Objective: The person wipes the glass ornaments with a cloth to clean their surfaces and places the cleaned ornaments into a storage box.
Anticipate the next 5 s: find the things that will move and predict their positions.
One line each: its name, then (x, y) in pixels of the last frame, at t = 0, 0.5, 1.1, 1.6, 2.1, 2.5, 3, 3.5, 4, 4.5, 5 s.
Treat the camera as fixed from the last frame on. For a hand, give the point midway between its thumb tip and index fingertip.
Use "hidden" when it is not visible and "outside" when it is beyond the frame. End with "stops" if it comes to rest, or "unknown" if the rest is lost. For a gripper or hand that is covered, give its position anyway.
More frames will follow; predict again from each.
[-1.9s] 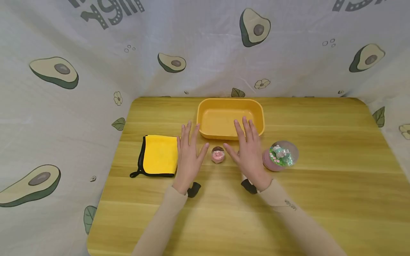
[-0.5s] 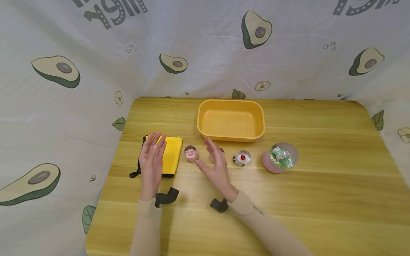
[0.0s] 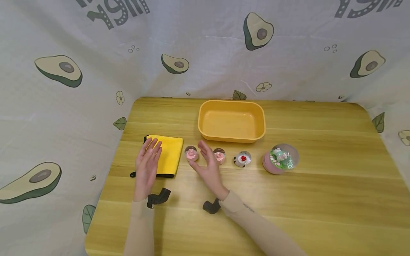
yellow cloth with black trim: (164, 156) (164, 156) (164, 156) (164, 156) (162, 156) (163, 156) (164, 155) (165, 156) (176, 154) (191, 157) (212, 160)
small snow globe with pink figure and pink base: (192, 153) (192, 153) (192, 153) (192, 153) (191, 153) (191, 153) (191, 155) (192, 156) (199, 159) (213, 158) (224, 160)
left hand: (158, 144) (161, 149) (171, 155) (176, 156) (177, 157) (178, 157) (177, 158) (171, 156) (177, 154) (184, 156) (198, 158)
right hand: (202, 152) (201, 153) (201, 153) (199, 153) (198, 152) (197, 154) (197, 156) (198, 157) (204, 160) (218, 160) (230, 161)

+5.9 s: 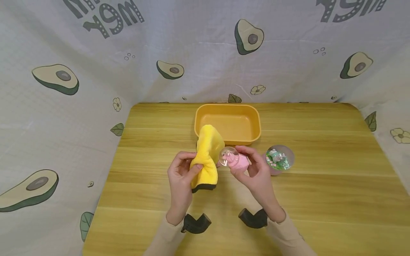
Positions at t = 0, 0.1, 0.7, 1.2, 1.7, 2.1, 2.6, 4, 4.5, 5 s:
yellow cloth with black trim: (207, 156) (208, 156) (214, 158) (217, 167) (217, 170) stops
small snow globe with pink figure and pink base: (234, 159) (234, 159) (232, 161) (233, 162) (233, 163) (233, 167) (228, 166) stops
left hand: (207, 161) (208, 161) (217, 159) (225, 158) (232, 163) (232, 170) (227, 167) (223, 162) (225, 165) (227, 168)
right hand: (242, 161) (243, 162) (242, 161) (243, 162) (243, 164) (242, 166) (236, 166) (239, 173) (240, 168) (240, 166)

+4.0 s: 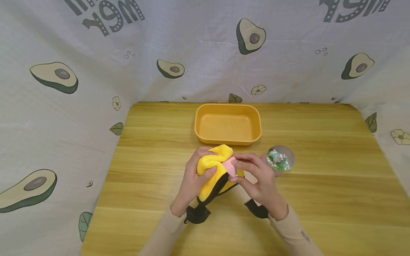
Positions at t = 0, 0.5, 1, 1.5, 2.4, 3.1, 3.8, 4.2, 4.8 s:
left hand: (224, 162) (226, 166) (228, 169) (226, 167) (226, 168) (227, 172) (225, 166) (223, 164) (221, 165)
right hand: (240, 174) (242, 169) (241, 167) (237, 171) (241, 172) (243, 165) (240, 171) (236, 179) (236, 178)

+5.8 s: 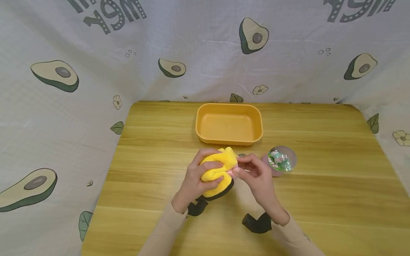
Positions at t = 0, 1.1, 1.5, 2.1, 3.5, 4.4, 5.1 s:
yellow cloth with black trim: (217, 172) (213, 167) (208, 164) (209, 162) (215, 167) (215, 171) (218, 171)
small snow globe with pink figure and pink base: (233, 172) (228, 167) (232, 160) (239, 154) (237, 165) (231, 170) (232, 170)
left hand: (230, 173) (223, 161) (216, 158) (215, 157) (225, 162) (228, 168) (230, 169)
right hand: (242, 166) (241, 175) (251, 165) (258, 163) (246, 166) (243, 173) (241, 169)

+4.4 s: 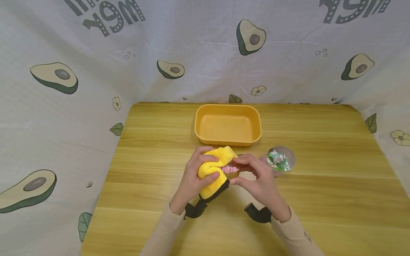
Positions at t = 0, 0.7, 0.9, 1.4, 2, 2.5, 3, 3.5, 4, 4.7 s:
right hand: (241, 172) (239, 169) (237, 171) (235, 176) (234, 177) (239, 170) (241, 165) (236, 170) (232, 178) (239, 174)

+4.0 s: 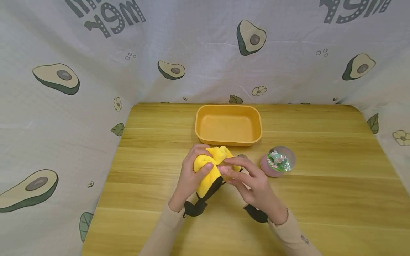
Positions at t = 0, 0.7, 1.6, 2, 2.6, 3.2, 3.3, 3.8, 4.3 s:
left hand: (220, 162) (224, 166) (229, 171) (229, 168) (225, 164) (222, 164) stops
right hand: (232, 178) (239, 174) (241, 164) (240, 165) (237, 170) (233, 180) (233, 180) (237, 169) (236, 163)

